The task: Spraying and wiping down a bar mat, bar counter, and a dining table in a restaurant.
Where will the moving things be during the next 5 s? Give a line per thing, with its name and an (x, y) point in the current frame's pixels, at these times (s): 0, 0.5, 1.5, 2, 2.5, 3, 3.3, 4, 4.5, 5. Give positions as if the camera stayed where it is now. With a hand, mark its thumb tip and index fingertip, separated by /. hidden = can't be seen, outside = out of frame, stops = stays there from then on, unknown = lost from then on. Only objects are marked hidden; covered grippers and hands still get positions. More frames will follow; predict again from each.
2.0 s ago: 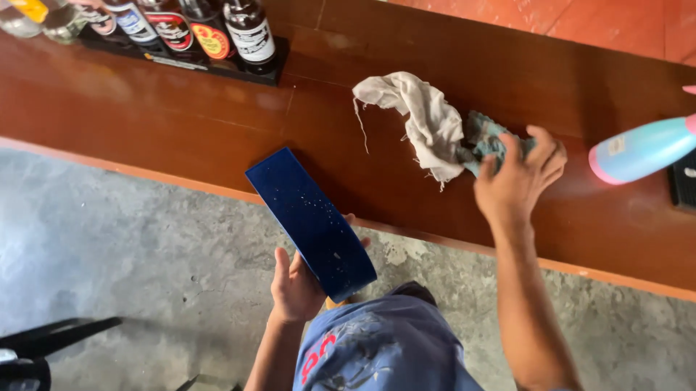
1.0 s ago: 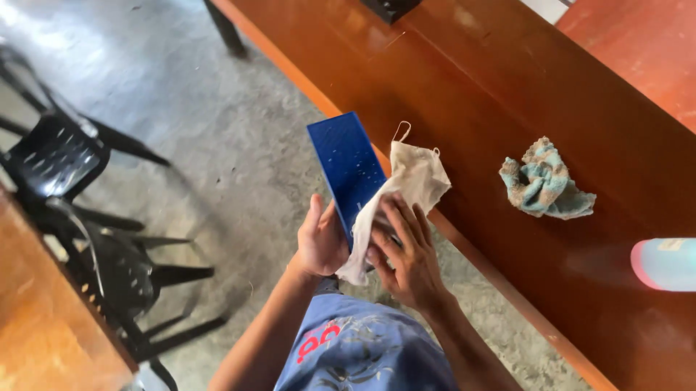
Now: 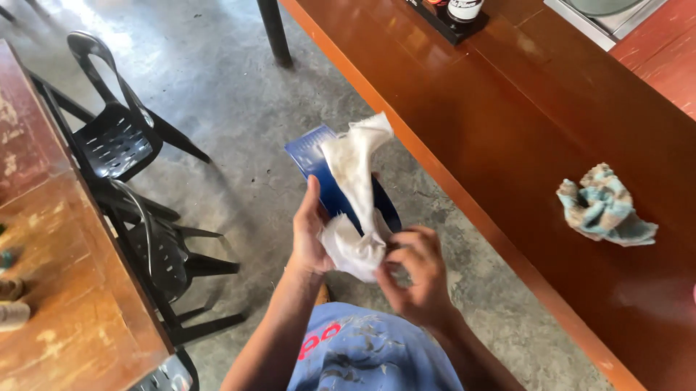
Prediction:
blue rubber bar mat: (326, 182) (358, 161) (373, 176) (400, 160) (344, 167) (337, 226) (373, 299) (313, 200) (379, 225) (418, 295)
white frayed rag: (356, 195) (402, 209) (430, 227) (434, 234) (414, 209) (374, 273) (356, 216) (357, 216) (418, 229) (449, 362)
left hand: (310, 181)/(348, 177) (340, 155)/(374, 153) (344, 168)/(367, 170) (371, 162)/(385, 146) (378, 241)/(395, 206) (307, 222)/(370, 199) (340, 227)/(384, 225) (251, 167)/(332, 152) (373, 237)/(403, 225) (352, 256)/(409, 234)
right hand: (377, 269)/(385, 269) (394, 229)/(408, 217) (394, 255)/(393, 244) (425, 232)/(446, 208) (419, 212)/(445, 177) (390, 284)/(373, 278) (366, 217)/(365, 202) (353, 224)/(369, 182) (412, 237)/(428, 211) (461, 359)/(464, 352)

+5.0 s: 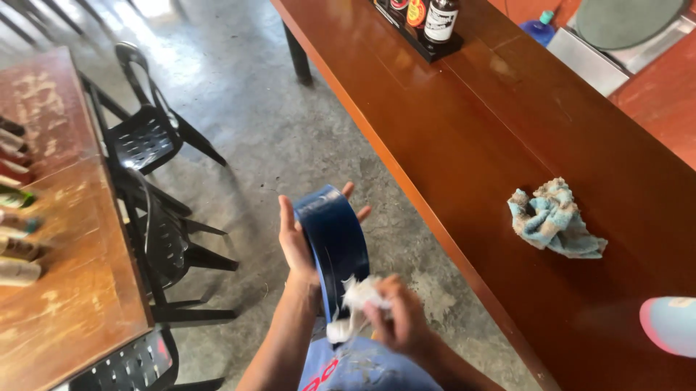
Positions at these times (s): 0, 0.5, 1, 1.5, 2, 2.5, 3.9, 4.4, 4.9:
blue rubber bar mat: (337, 244) (337, 240) (326, 234) (324, 231) (302, 198) (331, 258) (373, 107) (384, 104) (396, 87)
white frayed rag: (357, 304) (359, 234) (323, 282) (281, 147) (298, 213) (317, 170) (435, 187) (436, 192) (460, 185)
left hand: (278, 201)/(336, 190) (302, 213)/(358, 204) (273, 194)/(319, 182) (258, 137)/(288, 144) (227, 121)/(266, 117) (283, 168)/(318, 172) outside/(345, 15) (380, 23)/(348, 10) (376, 42)/(353, 7)
right hand: (370, 305)/(374, 299) (359, 244)/(364, 218) (333, 282)/(325, 267) (275, 150)/(266, 139) (272, 201)/(274, 186) (298, 145)/(300, 141) (451, 95)/(444, 103) (446, 100)/(444, 113) (470, 93)/(478, 123)

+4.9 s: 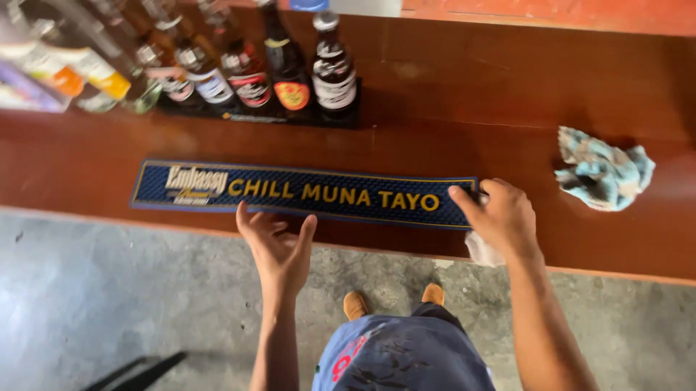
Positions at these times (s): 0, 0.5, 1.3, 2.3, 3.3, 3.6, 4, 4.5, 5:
blue rubber bar mat: (307, 193) (244, 157) stops
white frayed rag: (483, 250) (421, 178) stops
blue and brown striped cloth: (602, 171) (602, 171) (516, 189) (466, 205) (377, 197) (391, 193) (455, 207) (483, 218) (421, 188)
teal and pink spray bottle: (687, 174) (687, 174) (686, 176) (674, 321) (540, 241) (615, 275) (529, 295) (527, 296) (428, 282)
left hand: (312, 222)/(242, 206) (383, 238)/(352, 191) (606, 249)/(610, 196) (512, 207)/(520, 191) (362, 190)/(376, 175) (395, 210)/(396, 170) (547, 282)/(494, 189) (590, 336)/(533, 270) (458, 313)/(410, 278)
right hand: (454, 194)/(481, 210) (476, 214)/(497, 194) outside outside (538, 194)/(563, 148) (648, 265)/(689, 212) (584, 296)/(537, 254) (569, 303)/(545, 230) (449, 307)/(467, 208)

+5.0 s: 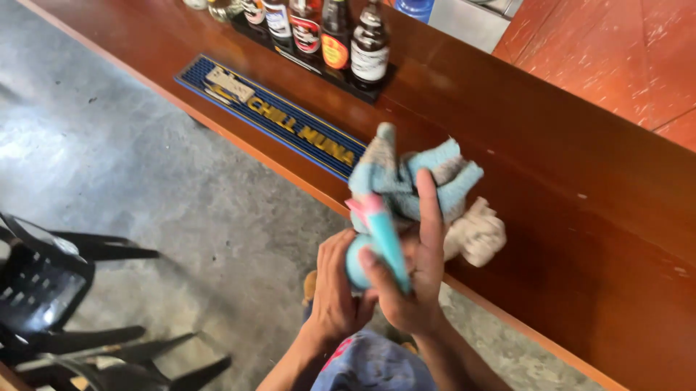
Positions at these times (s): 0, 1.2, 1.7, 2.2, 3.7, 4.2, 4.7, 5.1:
white frayed rag: (476, 234) (476, 234) (476, 234) (438, 222) (454, 241) (413, 207) (423, 211) (436, 235)
blue and brown striped cloth: (413, 182) (442, 171) (614, 194) (525, 195) (583, 232) (548, 103) (576, 137) outside
teal and pink spray bottle: (372, 252) (218, 71) (235, 86) stops
left hand: (384, 286)/(354, 237) (234, 96)/(195, 65) (440, 220)/(452, 173) (487, 222)/(494, 191) (481, 224)/(481, 208) (433, 180)/(430, 172) (453, 192)/(446, 186) (473, 221)/(461, 216)
right hand: (367, 262)/(420, 177) (478, 186)/(466, 165) (588, 213)/(621, 174) (471, 215)/(493, 178) (525, 248)/(542, 211) (505, 100)/(537, 79) (538, 152)/(560, 126) (660, 216)/outside

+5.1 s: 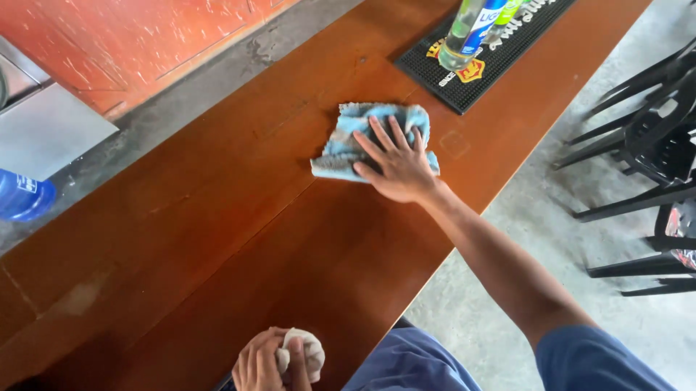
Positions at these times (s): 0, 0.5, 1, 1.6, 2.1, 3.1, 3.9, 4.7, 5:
white frayed rag: (302, 352) (297, 374) (291, 390) outside outside outside (361, 332) (353, 368) outside
blue and brown striped cloth: (375, 141) (296, 125) (357, 263) (171, 210) (244, 294) (198, 325) (389, 143) (455, 194) (461, 198)
left hand: (297, 339)/(288, 344) (292, 361)/(285, 362) (286, 376)/(281, 375) (279, 389)/(270, 385) outside outside (355, 324)/(343, 322) (336, 343)/(322, 346) (366, 366)/(358, 362)
right hand: (359, 167)/(357, 133) (269, 147)/(269, 118) (350, 317)/(343, 262) (155, 234)/(162, 193) (261, 332)/(243, 287) (216, 357)/(190, 324) (383, 173)/(372, 138) (461, 228)/(441, 194) (465, 227)/(447, 208)

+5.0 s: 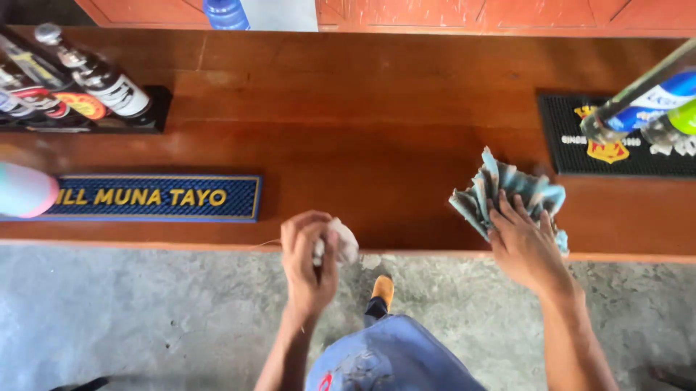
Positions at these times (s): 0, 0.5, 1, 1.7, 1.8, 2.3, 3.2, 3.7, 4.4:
white frayed rag: (337, 243) (288, 329) (362, 340) (468, 310) (457, 309) (445, 329) (472, 138) (451, 131) (419, 100)
blue and brown striped cloth: (511, 203) (569, 190) (636, 201) stops
left hand: (333, 235)/(330, 227) (285, 315)/(287, 311) (362, 343)/(364, 330) (470, 337)/(461, 279) (461, 337)/(467, 286) (431, 316)/(452, 269) (397, 95)/(388, 52) (443, 149)/(430, 111) (416, 79)/(400, 54)
right hand: (494, 233)/(492, 210) (572, 209)/(575, 197) (364, 370)/(356, 320) (494, 318)/(493, 284) (480, 287)/(468, 266) (449, 376)/(450, 280) (520, 126)/(538, 110) (435, 176)/(444, 134) (419, 100)/(425, 69)

